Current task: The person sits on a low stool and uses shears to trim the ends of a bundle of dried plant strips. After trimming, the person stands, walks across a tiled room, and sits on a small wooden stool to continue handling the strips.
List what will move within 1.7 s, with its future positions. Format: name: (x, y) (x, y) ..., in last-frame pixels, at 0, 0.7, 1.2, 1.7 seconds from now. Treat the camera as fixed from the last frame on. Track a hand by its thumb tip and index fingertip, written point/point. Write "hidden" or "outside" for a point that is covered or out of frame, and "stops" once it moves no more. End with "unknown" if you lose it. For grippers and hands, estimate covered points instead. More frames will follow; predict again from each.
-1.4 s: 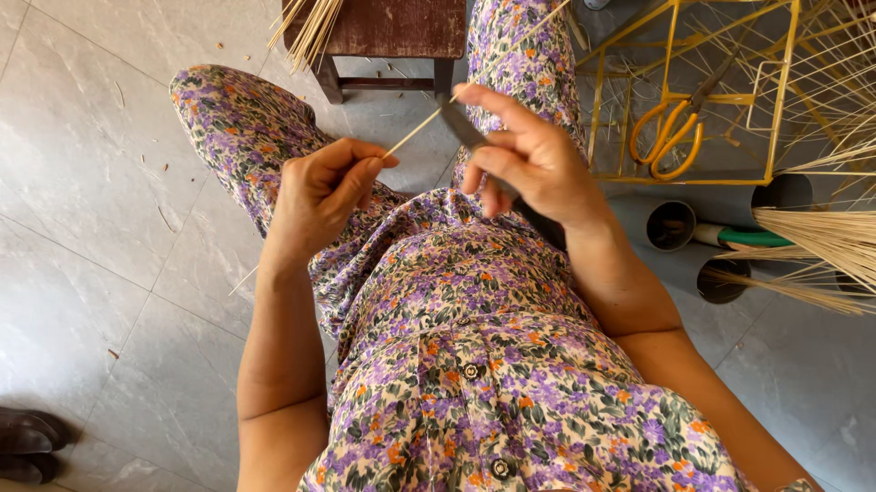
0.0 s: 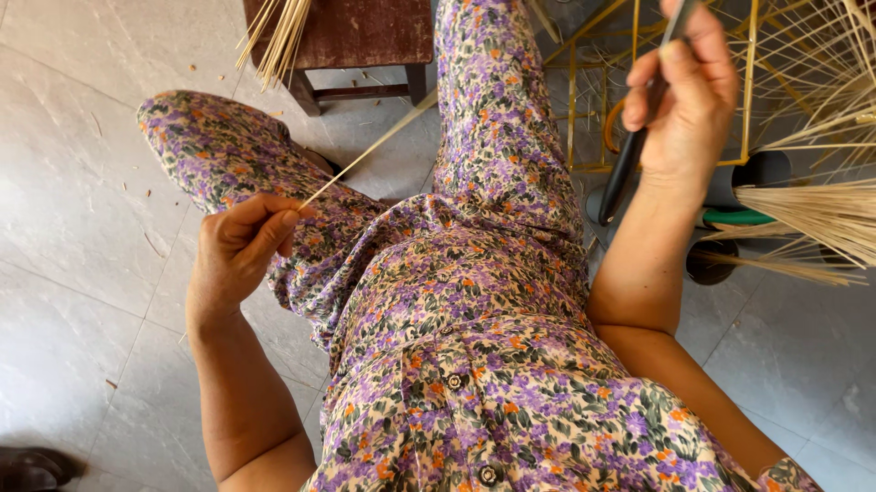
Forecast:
thin dried plant strip: (335, 179) (400, 152) (402, 152) (367, 167)
black-handled knife: (646, 109) (487, 165) (572, 121) (669, 93)
left hand: (294, 209)/(307, 211) (364, 176)/(376, 180) (339, 190)/(350, 194) (338, 186)/(349, 190)
right hand: (664, 41)/(659, 11) (466, 136)/(447, 105) (572, 78)/(558, 55) (697, 37)/(704, 8)

